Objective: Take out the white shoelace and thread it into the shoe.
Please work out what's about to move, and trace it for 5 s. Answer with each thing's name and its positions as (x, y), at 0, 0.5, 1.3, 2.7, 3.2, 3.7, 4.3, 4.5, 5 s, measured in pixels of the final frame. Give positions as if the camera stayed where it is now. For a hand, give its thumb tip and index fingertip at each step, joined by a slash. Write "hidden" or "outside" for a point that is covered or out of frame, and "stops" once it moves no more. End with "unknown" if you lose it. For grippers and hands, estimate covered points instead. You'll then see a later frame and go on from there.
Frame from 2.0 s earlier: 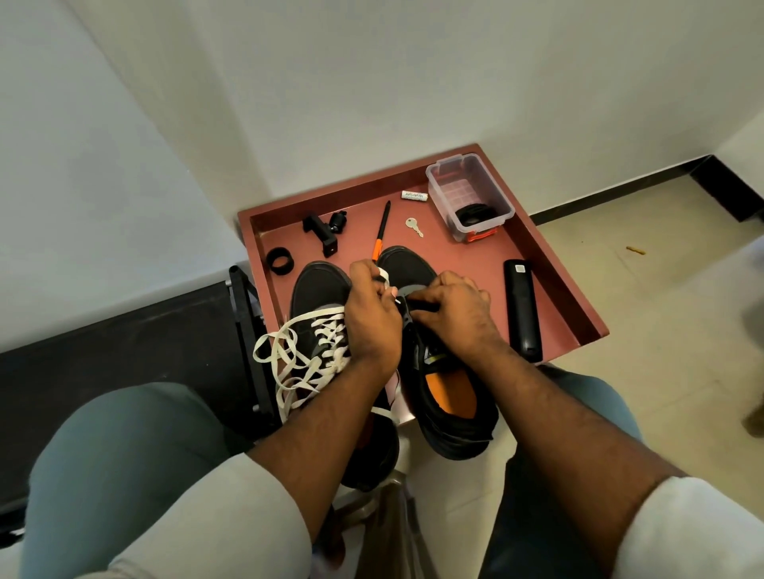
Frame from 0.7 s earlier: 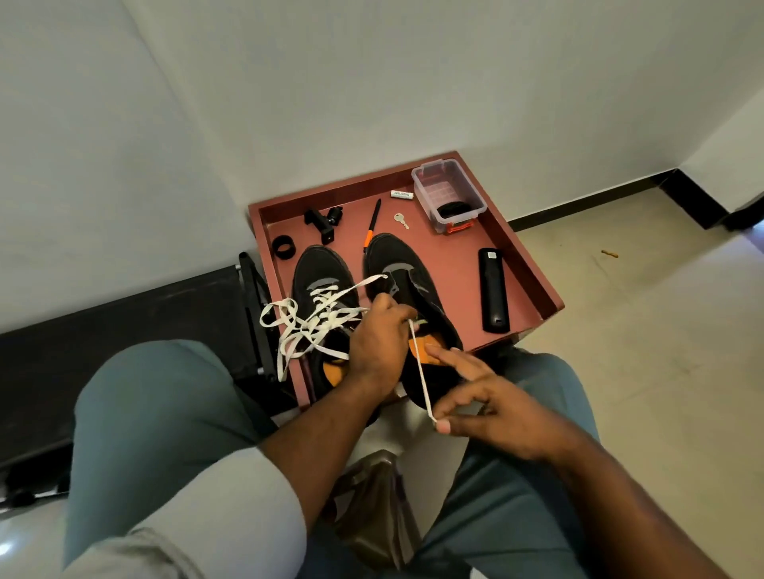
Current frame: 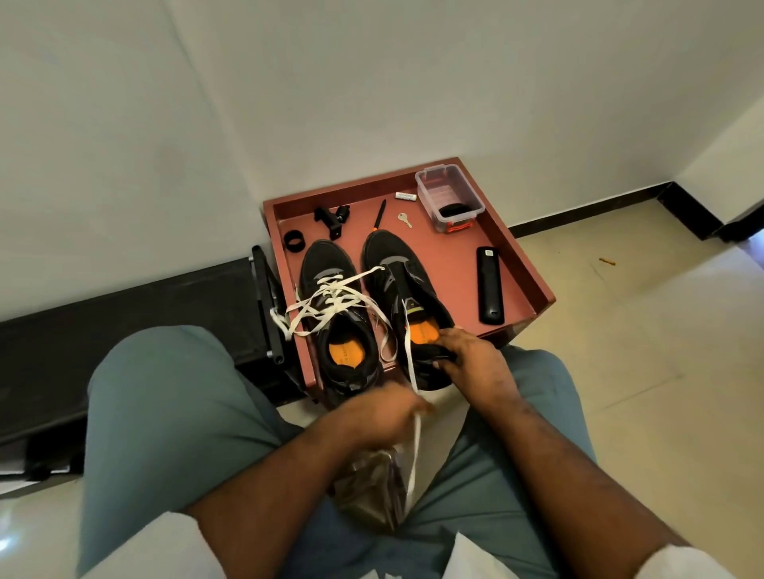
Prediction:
white shoelace: (408, 346) (407, 343) (383, 269) (349, 270) (330, 263) (367, 279) (381, 253) (400, 241) (420, 248)
left hand: (399, 419)/(430, 409) (410, 383)/(421, 385) (364, 288)/(366, 280) (346, 282)/(347, 277) (320, 221)/(341, 202) (310, 258)/(293, 274) (312, 214)/(317, 219) (366, 223)/(360, 168) (400, 264)/(403, 267)
right hand: (436, 363)/(430, 338) (436, 365)/(430, 341) (434, 362)/(429, 335) (369, 260)/(364, 255) (333, 292)/(324, 278) (429, 267)/(426, 282) (455, 300)/(458, 307) (444, 261)/(444, 269) (424, 262)/(419, 252)

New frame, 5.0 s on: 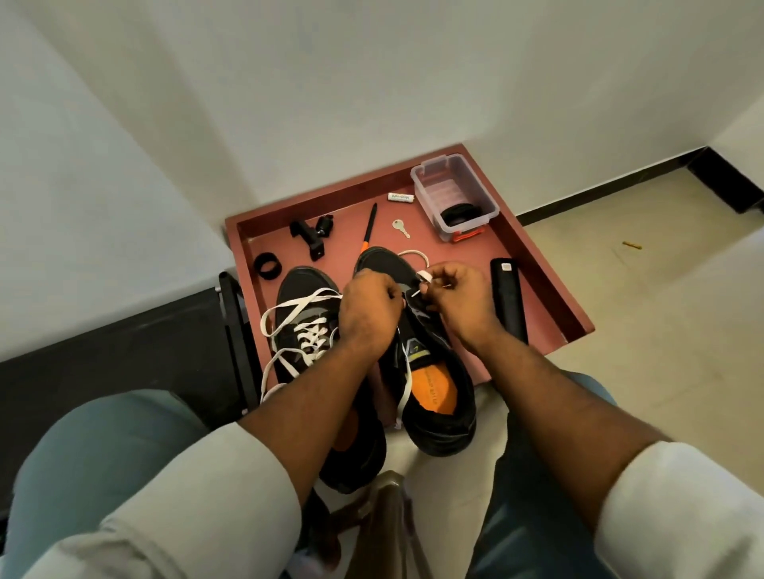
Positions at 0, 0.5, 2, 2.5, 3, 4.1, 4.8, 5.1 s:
white shoelace: (421, 273) (419, 278) (370, 312) (413, 303) (407, 325) (402, 334) (412, 324) (415, 296)
black sneaker with orange insole: (418, 350) (416, 344) (399, 358) (409, 358) (396, 377) (405, 360) (415, 358) (415, 364)
left hand: (397, 295)/(401, 298) (401, 289)/(402, 292) (333, 278)/(331, 265) (395, 289)/(395, 255) (403, 379)/(389, 365) (366, 293)/(362, 295) (355, 240)/(350, 234) (415, 266)/(442, 229)
right hand: (426, 289)/(420, 278) (414, 290)/(415, 286) (404, 347)/(399, 331) (403, 335)/(402, 347) (403, 346)/(394, 356) (425, 351)/(415, 325) (449, 351)/(435, 329) (438, 349)/(426, 325)

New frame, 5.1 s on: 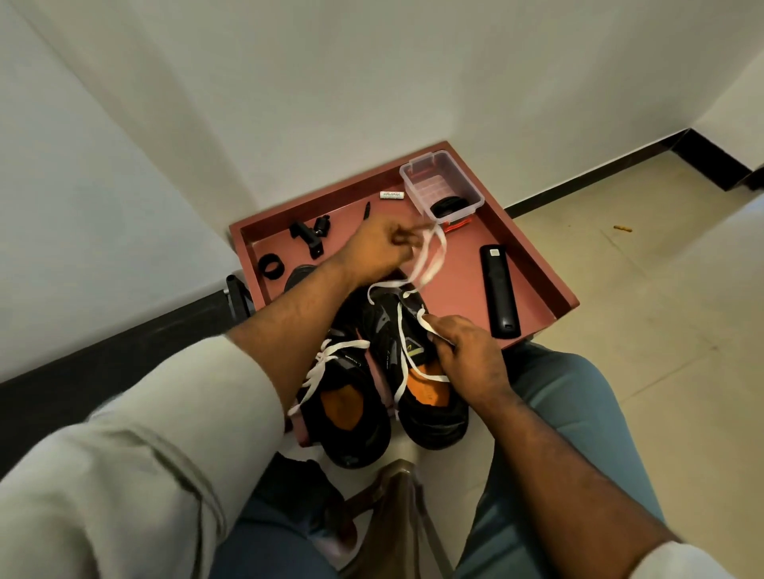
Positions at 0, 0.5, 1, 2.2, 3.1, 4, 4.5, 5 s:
white shoelace: (409, 286) (406, 297) (393, 339) (395, 382) (330, 231) outside hidden outside
black sneaker with orange insole: (413, 349) (402, 342) (407, 351) (400, 350) (379, 370) stops
left hand: (407, 258)/(430, 221) (405, 364)/(405, 323) (400, 364)/(401, 328) (454, 527)/(435, 539) unknown
right hand: (434, 334)/(423, 313) (403, 370)/(402, 350) (418, 509)/(413, 516) (415, 402)/(415, 395) (364, 75)/(359, 78) unknown

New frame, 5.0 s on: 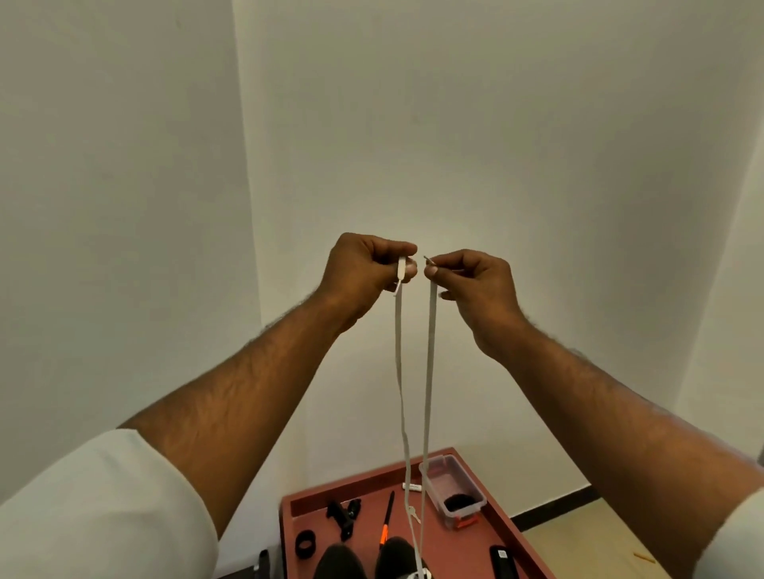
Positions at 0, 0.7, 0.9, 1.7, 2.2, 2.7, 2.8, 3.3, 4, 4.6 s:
white shoelace: (414, 394) (432, 395) (428, 412) (415, 469) (400, 534) (418, 542) (416, 556) outside outside outside
black sneaker with orange insole: (402, 565) (402, 565) (402, 565) (402, 565) (402, 565) (402, 565) (402, 565) (434, 578) (393, 556) (393, 556)
left hand: (410, 270)/(412, 249) (440, 263)/(439, 249) (429, 284)/(423, 264) (421, 340)/(424, 342) (346, 403)/(347, 400) (427, 566)/(429, 571) (405, 545)/(412, 551) outside outside outside
right hand: (429, 269)/(427, 263) (438, 275)/(432, 275) (439, 292)/(433, 291) (429, 348)/(424, 343) (424, 538)/(426, 549) (426, 511)/(420, 502) (428, 532)/(425, 503) outside (422, 577)/(425, 564) outside

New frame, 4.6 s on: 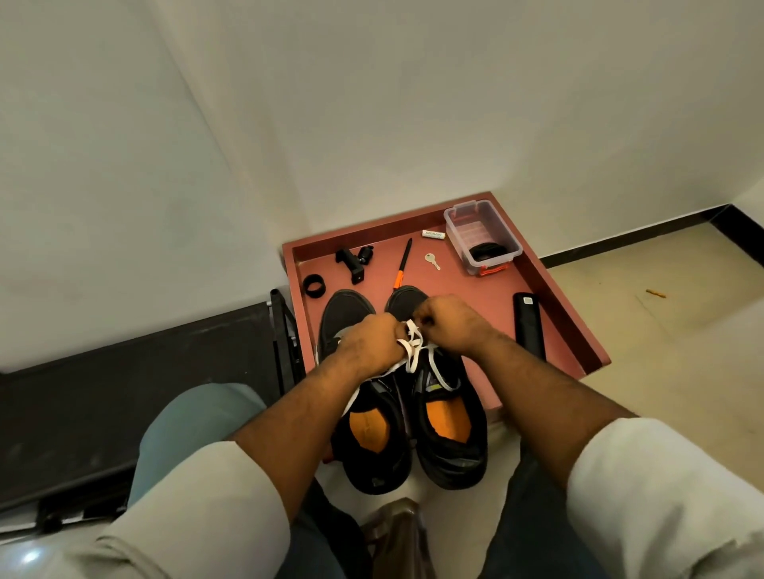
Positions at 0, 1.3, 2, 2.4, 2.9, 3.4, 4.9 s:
white shoelace: (412, 346) outside outside outside outside outside (424, 338)
right hand: (426, 325)/(420, 335) outside unknown

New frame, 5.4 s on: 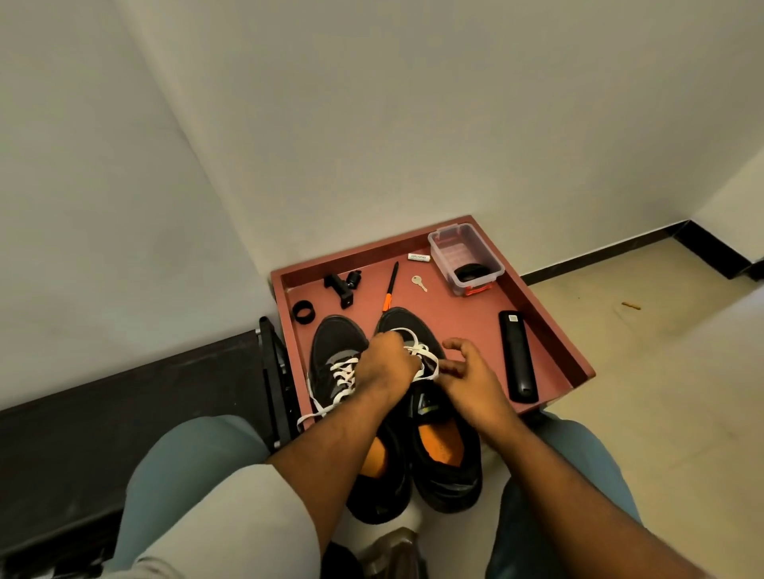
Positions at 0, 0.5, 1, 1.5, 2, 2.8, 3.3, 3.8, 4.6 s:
white shoelace: (421, 356) (408, 378) (393, 384) (386, 429) (395, 391) (440, 413) (367, 403) (391, 452) (375, 325)
left hand: (415, 355)/(406, 357) (399, 376)/(390, 377) (363, 322)/(377, 338) (355, 374)/(400, 394) (351, 410)/(353, 409) (422, 369)/(410, 369) (286, 331)/(294, 341) (395, 366)/(399, 358) (306, 318)/(322, 319)
right hand: (434, 377)/(437, 344) (450, 382)/(444, 373) (434, 374)/(433, 352) (369, 417)/(360, 416) (562, 326)/(555, 319) (527, 342)/(523, 340) (474, 377)/(468, 385) (443, 363)/(436, 356) (554, 255)/(553, 247)

